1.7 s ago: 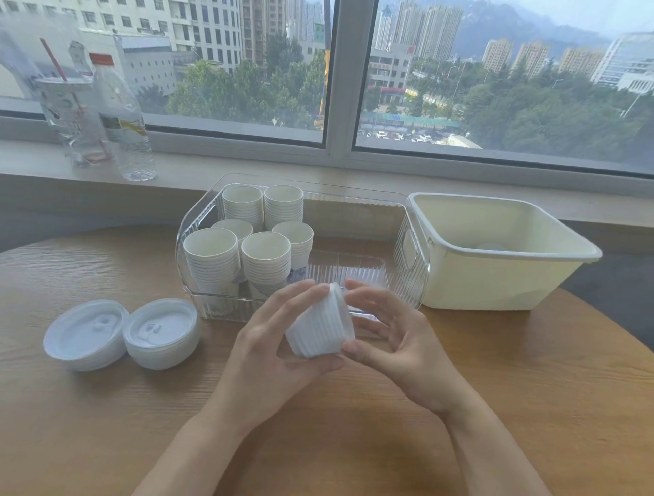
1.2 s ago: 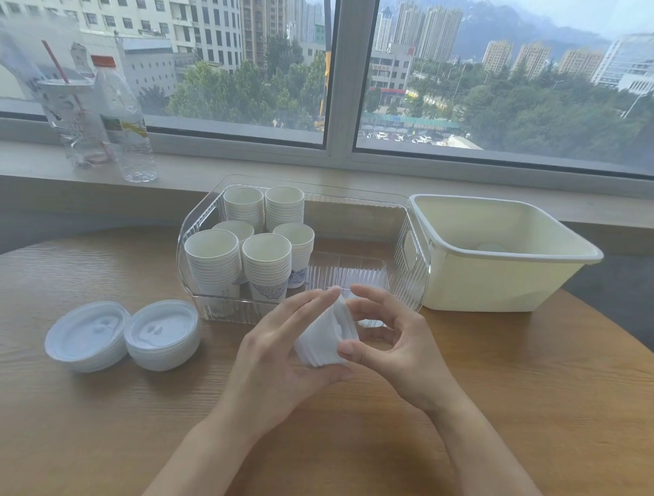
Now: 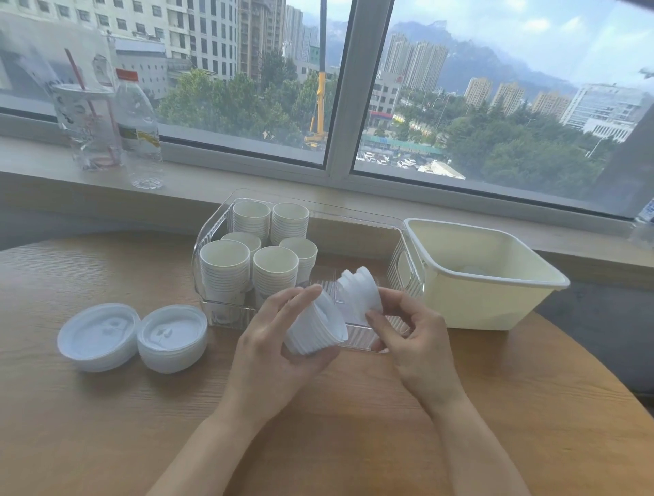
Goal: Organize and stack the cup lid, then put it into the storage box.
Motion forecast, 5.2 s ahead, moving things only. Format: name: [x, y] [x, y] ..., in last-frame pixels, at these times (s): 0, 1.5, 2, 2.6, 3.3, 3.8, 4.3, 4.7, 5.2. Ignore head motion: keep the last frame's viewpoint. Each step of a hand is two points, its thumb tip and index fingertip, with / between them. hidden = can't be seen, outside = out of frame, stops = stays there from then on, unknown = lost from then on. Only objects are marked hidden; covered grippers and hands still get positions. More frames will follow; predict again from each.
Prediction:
stack of white cup lids: [315, 323] [326, 334] [331, 337] [342, 344] [273, 353] [228, 347] [178, 335] stops
small bunch of white cup lids: [360, 294] [352, 314] [374, 315] [359, 338] hidden hidden hidden hidden hidden
left hand: [337, 350]/[318, 290] [349, 369]/[328, 303] [349, 372]/[333, 307] [357, 387]/[350, 303] [266, 390]/[236, 314] [172, 375]/[169, 341] [113, 378]/[113, 343] [148, 370]/[176, 305] [380, 361]/[397, 302]
right hand: [368, 313]/[367, 294] [357, 337]/[350, 337] [381, 334]/[391, 290] [349, 369]/[358, 309] [261, 380]/[288, 316] [207, 367]/[247, 305] [160, 353]/[201, 297] [221, 343]/[260, 285] [424, 319]/[441, 275]

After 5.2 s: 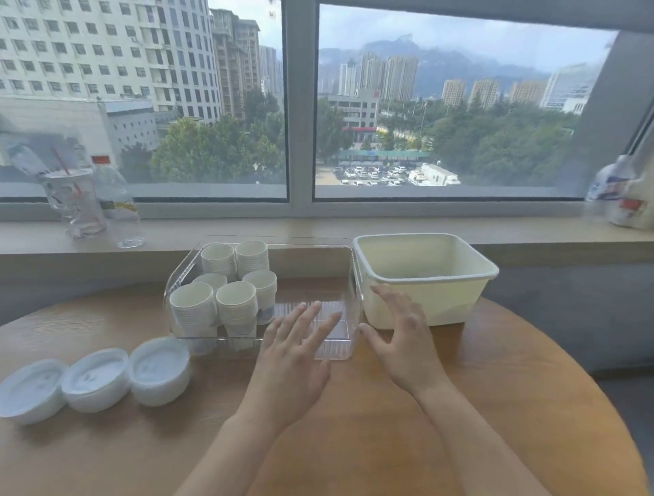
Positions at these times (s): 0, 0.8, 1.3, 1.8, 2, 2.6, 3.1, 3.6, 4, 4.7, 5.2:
cream plastic tub: [423, 276] [434, 301] [455, 363] [351, 434] [315, 447] stops
left hand: [326, 366]/[334, 314] [399, 320]/[394, 285] [406, 385]/[400, 384] outside outside [288, 422]/[283, 359] [281, 414]/[274, 325] [274, 410]/[262, 330] [285, 439]/[271, 345] [275, 415]/[257, 332] [260, 417]/[243, 337]
right hand: [359, 325]/[370, 286] [428, 314]/[422, 309] [468, 375]/[458, 367] [399, 467]/[372, 397] [358, 468]/[328, 414] [333, 393]/[324, 382] [283, 360]/[274, 336] [290, 404]/[285, 327] [282, 427]/[274, 340] [275, 398]/[279, 342] [317, 479]/[284, 430]

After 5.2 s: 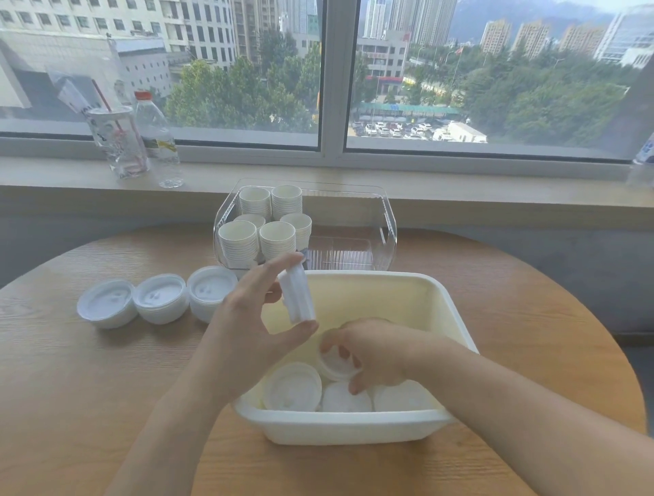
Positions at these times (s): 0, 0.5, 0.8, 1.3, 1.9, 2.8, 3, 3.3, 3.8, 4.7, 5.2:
stack of white cup lids: [296, 292] [233, 277] [231, 266] [263, 301] [255, 294] [214, 281] [208, 282] [208, 294] hidden hidden hidden
white plastic cup lid: [338, 358] [327, 316] [322, 285] [352, 335] [333, 301] [308, 287] hidden hidden hidden hidden hidden
left hand: [316, 327]/[304, 260] [311, 323]/[296, 258] [315, 325]/[296, 259] [314, 334]/[302, 267] [313, 333]/[303, 266] [322, 329]/[294, 262] [320, 325]/[297, 255] [315, 335]/[312, 269] [317, 343]/[309, 267] [317, 342]/[307, 264] [293, 354]/[280, 277]
right hand: [354, 386]/[325, 349] [332, 323]/[339, 322] [348, 289]/[341, 288] [345, 371]/[321, 328] [336, 313]/[342, 300] [326, 314]/[321, 308] [325, 318]/[317, 313] [324, 320]/[318, 304] [334, 322]/[327, 255] [315, 319]/[308, 264] [332, 361]/[309, 329]

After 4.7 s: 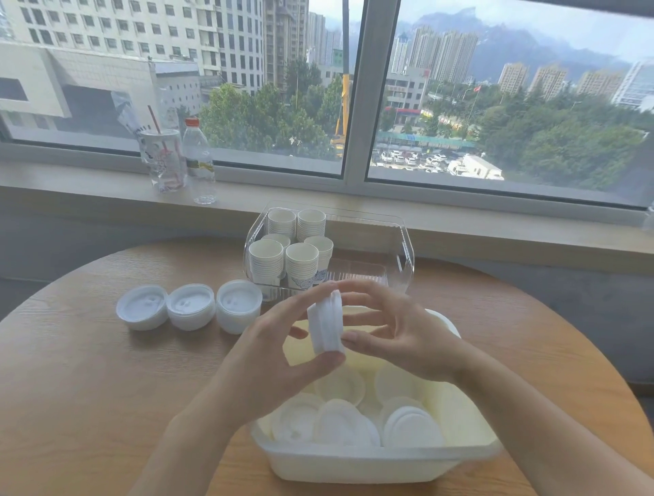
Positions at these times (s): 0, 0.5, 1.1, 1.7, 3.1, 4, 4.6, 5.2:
stack of white cup lids: [326, 323] [299, 329] [291, 336] [304, 335] [322, 333] [286, 346] [306, 342] [312, 346]
white plastic cup lid: [340, 424] [340, 424] [348, 411] [356, 348] [354, 408] [354, 399] [344, 330] [326, 345]
left hand: [342, 358]/[339, 286] [319, 367]/[314, 296] [308, 376]/[303, 303] [326, 375]/[316, 299] [344, 385]/[331, 286] [309, 380]/[304, 307] [326, 378]/[321, 302] [340, 391]/[331, 303]
right hand: [342, 336]/[337, 286] [351, 379]/[331, 346] [339, 385]/[339, 377] [369, 310]/[368, 311] [342, 370]/[326, 295] [365, 424]/[325, 366] [358, 371]/[343, 290] [337, 371]/[323, 296]

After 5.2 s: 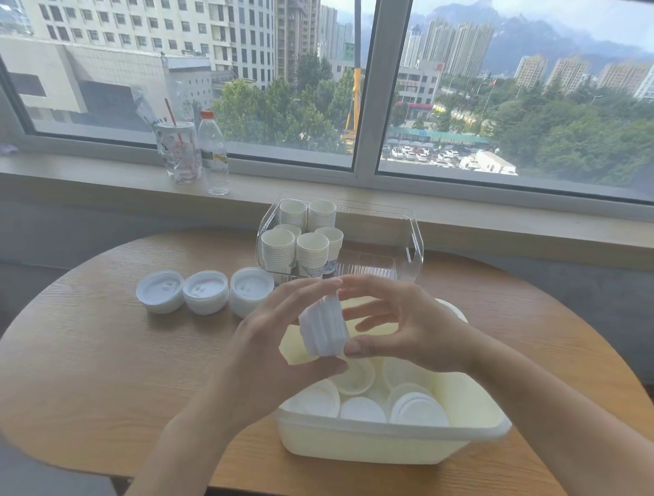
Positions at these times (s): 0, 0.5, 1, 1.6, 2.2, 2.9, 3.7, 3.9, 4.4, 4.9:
stack of white cup lids: [323, 325] [292, 313] [293, 321] [318, 321] [337, 319] [306, 311] [302, 317] [301, 319] [300, 319] [319, 309]
white plastic cup lid: [354, 375] [354, 375] [348, 368] [358, 301] [362, 315] hidden hidden hidden hidden hidden
white plastic cup lid: [314, 400] [314, 400] [314, 400] [314, 400] [314, 400] [314, 400] [336, 391] [337, 386] [352, 344] [346, 295]
left hand: [350, 367]/[342, 284] [312, 345]/[302, 282] [314, 356]/[303, 289] [336, 355]/[330, 284] [350, 355]/[346, 282] [328, 342]/[320, 275] [319, 349]/[313, 283] [319, 349]/[313, 283] [319, 350]/[312, 281] [334, 340]/[325, 272]
right hand: [347, 349]/[334, 279] [359, 377]/[326, 325] [370, 389]/[316, 354] [368, 334]/[353, 264] [369, 354]/[347, 270] [342, 345]/[329, 281] [345, 368]/[340, 359] [349, 355]/[335, 349] [369, 319]/[358, 310] [362, 281]/[347, 279]

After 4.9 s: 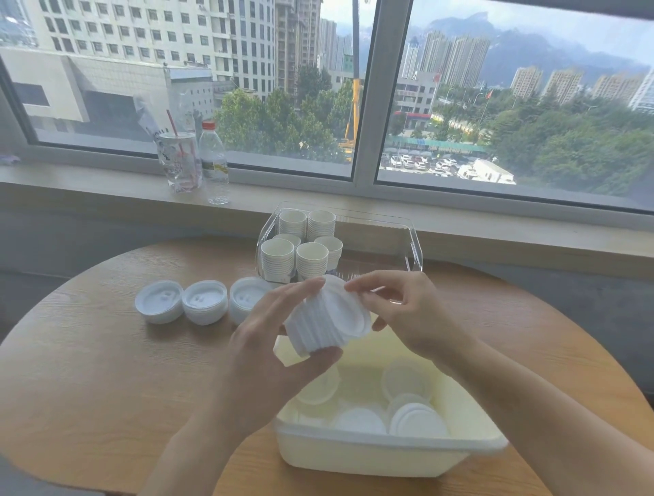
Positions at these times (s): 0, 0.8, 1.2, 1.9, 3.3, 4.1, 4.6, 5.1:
stack of white cup lids: [318, 321] [330, 324] [329, 327] [300, 331] [245, 330] [281, 326] [337, 333] [329, 330]
white plastic cup lid: [345, 307] [352, 319] hidden hidden hidden hidden hidden hidden
white plastic cup lid: [319, 386] [319, 386] [319, 386] [319, 386] [318, 376] [337, 316] [364, 323] hidden
left hand: [334, 352]/[325, 283] [350, 365]/[338, 283] [354, 383]/[343, 286] [325, 364]/[321, 297] [267, 361]/[256, 293] [307, 359]/[295, 289] [356, 370]/[352, 300] [353, 374]/[346, 295]
right hand: [361, 292]/[347, 290] [369, 355]/[345, 283] [363, 360]/[343, 279] [329, 358]/[317, 284] [327, 411]/[289, 350] [349, 340]/[333, 281] [381, 357]/[359, 282] [361, 357]/[339, 282]

